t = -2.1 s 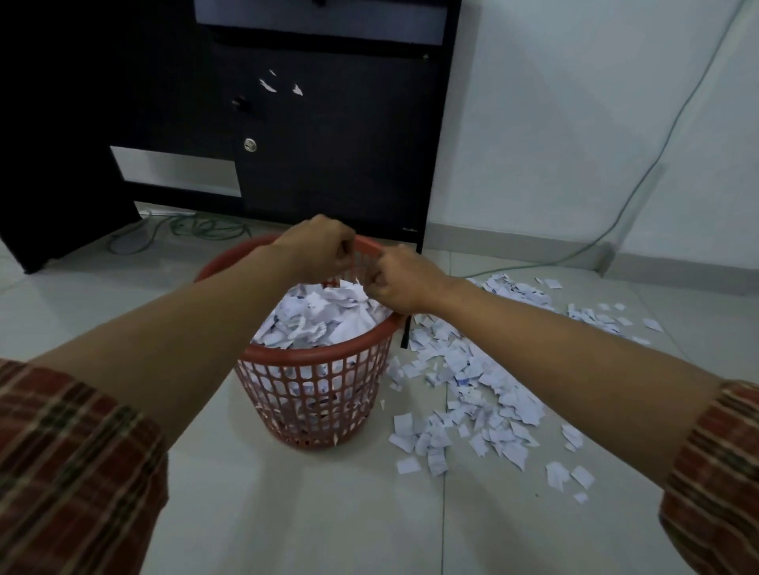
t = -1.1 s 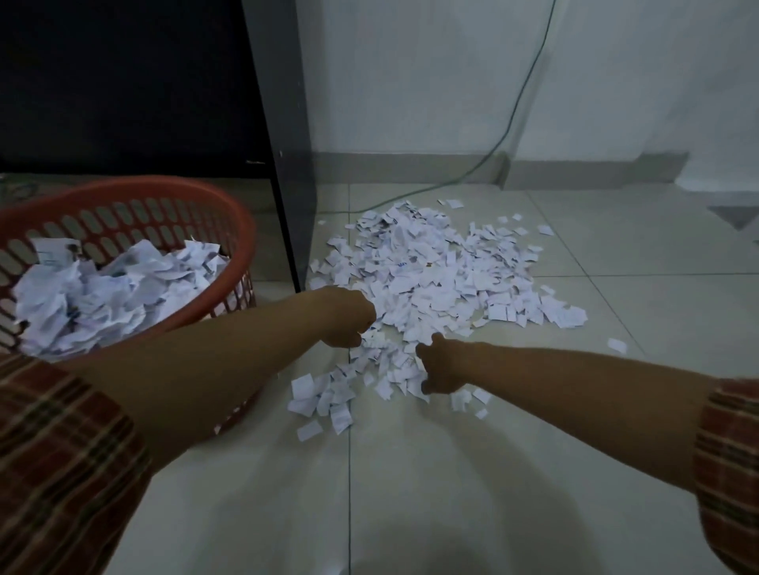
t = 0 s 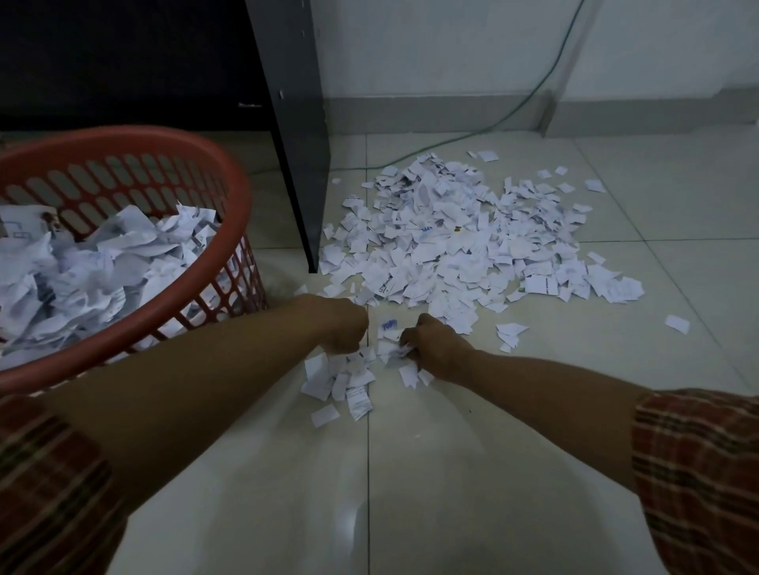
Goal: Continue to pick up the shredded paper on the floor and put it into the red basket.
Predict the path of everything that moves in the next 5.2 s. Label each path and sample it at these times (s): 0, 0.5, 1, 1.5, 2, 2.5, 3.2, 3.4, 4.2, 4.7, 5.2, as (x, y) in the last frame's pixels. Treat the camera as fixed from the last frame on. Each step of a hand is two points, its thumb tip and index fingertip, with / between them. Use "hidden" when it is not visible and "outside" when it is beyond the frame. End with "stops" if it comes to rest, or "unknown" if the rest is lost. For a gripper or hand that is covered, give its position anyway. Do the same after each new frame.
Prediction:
handful of white paper scraps: (397, 344) (401, 302) (367, 290) (366, 288) (361, 313) (370, 333) (365, 351) (371, 351) (393, 339) (398, 336) (362, 339)
handful of white paper scraps: hidden hidden hidden hidden hidden hidden hidden hidden hidden (448, 388) (426, 363)
left hand: (355, 341)/(350, 336) (398, 251)/(385, 281) (362, 222)/(394, 286) (359, 222)/(371, 291) (385, 268)/(367, 314) (386, 295)/(381, 331) (352, 306)/(372, 340) (352, 299)/(392, 333) (383, 300)/(413, 315) (391, 305)/(389, 318) (361, 310)/(359, 329)
right hand: (411, 351)/(408, 345) (397, 314)/(400, 313) (357, 294)/(376, 296) (354, 309)/(373, 261) (417, 343)/(433, 291) (396, 325)/(404, 270) (430, 332)/(416, 325) (417, 332)/(402, 323) (393, 359)/(385, 314) (408, 372)/(402, 289) (408, 399)/(393, 334)

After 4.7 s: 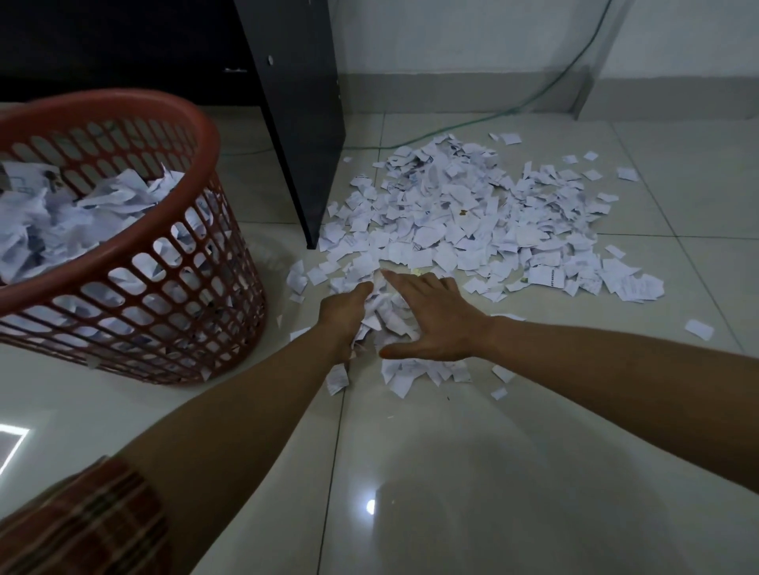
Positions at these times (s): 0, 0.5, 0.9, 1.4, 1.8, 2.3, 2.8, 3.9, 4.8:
handful of white paper scraps: (379, 315) (341, 314) (325, 283) (349, 237) (284, 170) (113, 108) (70, 193) hidden hidden
handful of white paper scraps: (421, 371) (403, 344) (398, 320) (403, 290) (392, 264) (210, 111) outside hidden hidden
left hand: (375, 283)/(375, 297) (341, 285)/(335, 303) (324, 259)/(321, 280) (362, 211)/(341, 237) (302, 141)/(286, 167) (121, 68)/(99, 93) (53, 185)/(68, 186) (280, 157)/(285, 165) (345, 280)/(299, 276)
right hand: (380, 351)/(386, 267) (383, 379)/(378, 314) (386, 339)/(391, 334) (383, 298)/(383, 286) (370, 268)/(373, 256) (242, 112)/(266, 123) outside/(52, 147) (326, 206)/(327, 195) (362, 271)/(356, 248)

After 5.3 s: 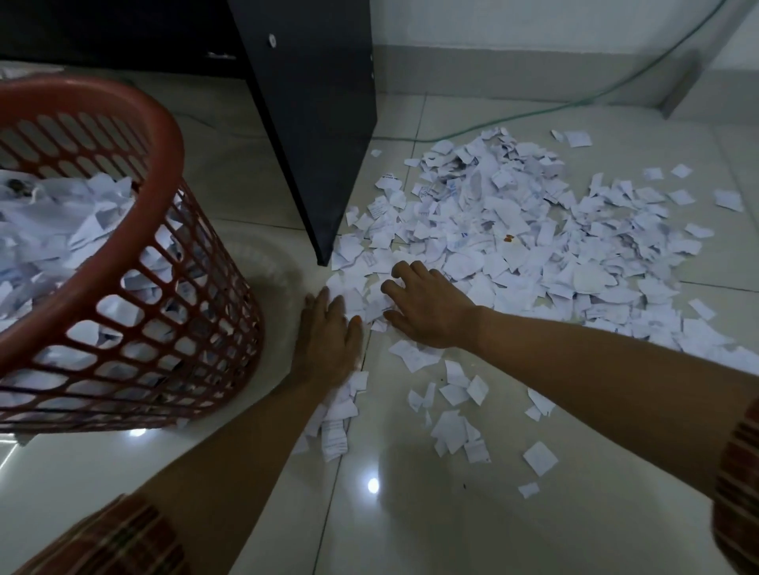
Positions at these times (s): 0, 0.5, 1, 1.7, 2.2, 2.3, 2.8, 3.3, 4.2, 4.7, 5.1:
handful of white paper scraps: (334, 415) (334, 415) (337, 396) (394, 374) (406, 359) (409, 352) (413, 342) (411, 344) (404, 339) (393, 269) (265, 117)
handful of white paper scraps: (453, 410) (453, 410) (453, 410) (453, 410) (453, 410) (453, 410) (453, 410) (466, 419) (467, 405) (472, 281) (356, 154)
left hand: (356, 314)/(337, 297) (390, 339)/(367, 298) (341, 405)/(305, 356) (413, 381)/(374, 322) (447, 382)/(419, 313) (443, 370)/(425, 319) (416, 348)/(414, 334) (418, 351)/(410, 339) (409, 347)/(399, 343) (404, 281)/(389, 272) (276, 143)/(274, 125)
right hand: (385, 310)/(386, 283) (397, 299)/(398, 268) (397, 326)/(398, 296) (433, 351)/(427, 309) (451, 359)/(443, 317) (462, 358)/(454, 318) (464, 359)/(456, 320) (452, 455)/(442, 366) (448, 405)/(445, 386) (460, 288)/(458, 274) (330, 159)/(337, 143)

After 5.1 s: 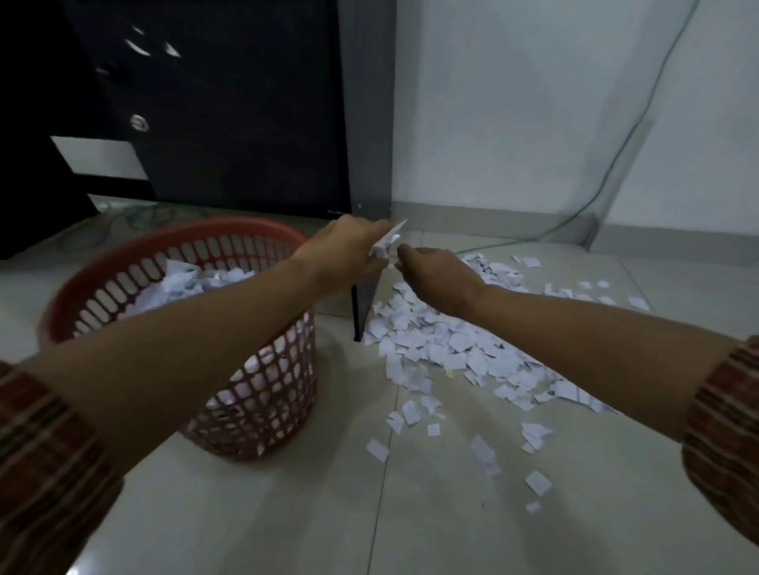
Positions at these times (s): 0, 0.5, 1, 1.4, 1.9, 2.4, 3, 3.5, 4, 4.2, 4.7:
handful of white paper scraps: (385, 242) (192, 252) hidden hidden hidden hidden hidden hidden hidden hidden hidden
handful of white paper scraps: (406, 261) (251, 244) hidden hidden hidden hidden hidden hidden hidden hidden hidden
handful of white paper scraps: hidden hidden hidden hidden hidden hidden (515, 455) (515, 455) (534, 459) (526, 453) (474, 438)
left hand: (385, 252)/(382, 245) (194, 273)/(204, 238) (218, 290)/(206, 231) (222, 263)/(234, 262) (254, 320)/(255, 320) (266, 264)/(267, 267) (362, 249)/(359, 238) (445, 327)/(448, 295) (459, 405)/(458, 372) (446, 408)/(443, 377) (424, 394)/(425, 370)
right hand: (399, 261)/(400, 255) (236, 218)/(249, 228) (224, 249)/(232, 262) (242, 231)/(250, 240) (265, 219)/(273, 228) (270, 219)/(280, 227) (392, 243)/(399, 249) (482, 326)/(492, 312) (518, 465)/(546, 437) (504, 466)/(524, 431) (431, 476)/(435, 431)

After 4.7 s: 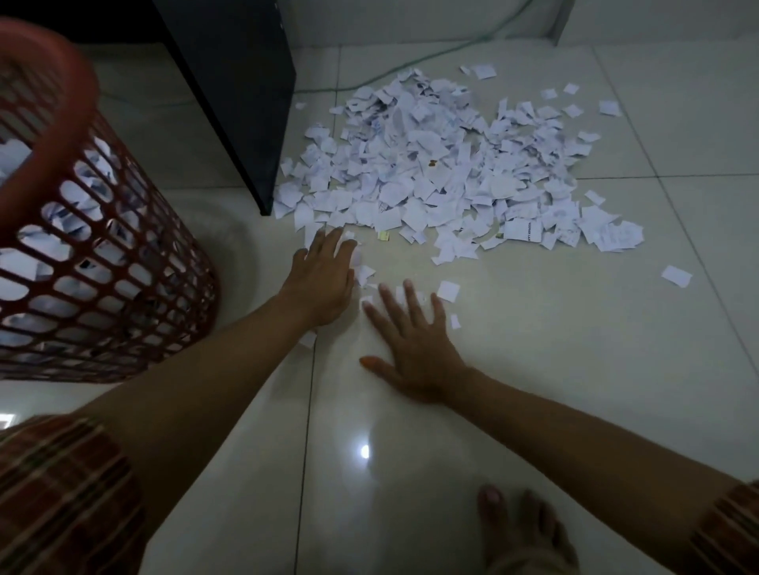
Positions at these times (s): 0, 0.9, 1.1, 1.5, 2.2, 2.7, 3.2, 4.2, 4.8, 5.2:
handful of white paper scraps: hidden hidden hidden hidden (393, 230) (393, 230) (411, 244) (373, 209) outside outside
handful of white paper scraps: (409, 306) (431, 279) (450, 274) (451, 248) (402, 269) (437, 241) (459, 244) (442, 200) outside outside
left hand: (350, 266)/(350, 236) (383, 298)/(344, 256) (407, 277)/(373, 239) (409, 246)/(406, 224) (344, 253)/(338, 235) (394, 254)/(351, 205) (426, 262)/(414, 231) (355, 221)/(371, 209) (147, 19)/outside outside
right hand: (363, 355)/(368, 305) (415, 296)/(427, 253) (438, 288)/(455, 248) (419, 271)/(457, 211) (415, 277)/(417, 274) (438, 249)/(435, 249) (462, 246)/(460, 252) (441, 197)/(435, 202) outside outside

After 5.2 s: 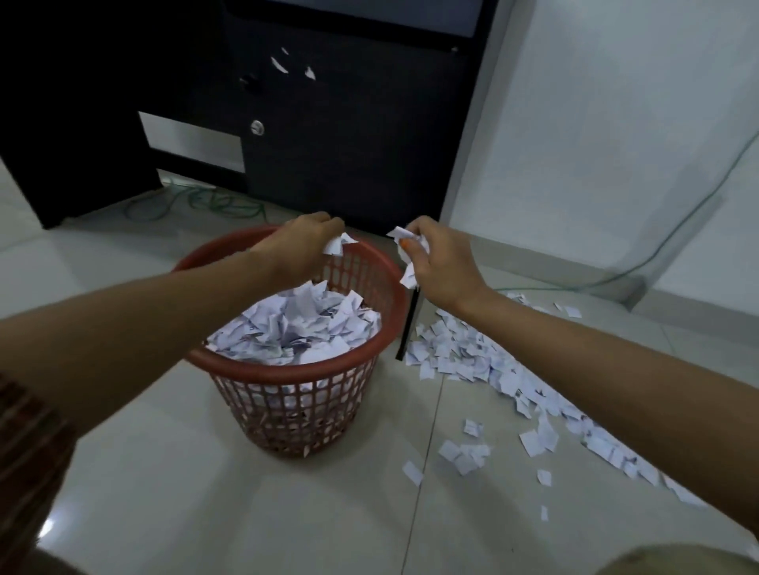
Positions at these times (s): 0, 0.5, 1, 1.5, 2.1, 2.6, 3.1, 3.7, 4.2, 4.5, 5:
handful of white paper scraps: (338, 244) (306, 295) hidden hidden hidden hidden hidden hidden hidden hidden hidden
handful of white paper scraps: (408, 249) (338, 298) hidden hidden hidden hidden hidden hidden hidden hidden hidden
left hand: (329, 257)/(339, 236) (311, 314)/(319, 276) (329, 329)/(333, 294) (345, 334)/(344, 302) (420, 284)/(433, 264) (507, 417)/(513, 397) (431, 499)/(437, 464) (462, 496)/(477, 477) (409, 494)/(428, 457) (414, 490)/(434, 451) (451, 486)/(449, 441)
right hand: (406, 235)/(405, 245) (312, 302)/(332, 273) (342, 319)/(358, 281) (358, 317)/(370, 301) (446, 293)/(452, 287) (519, 405)/(516, 380) (520, 479)/(510, 451) (521, 501)/(505, 465) outside outside (500, 537)/(478, 471)

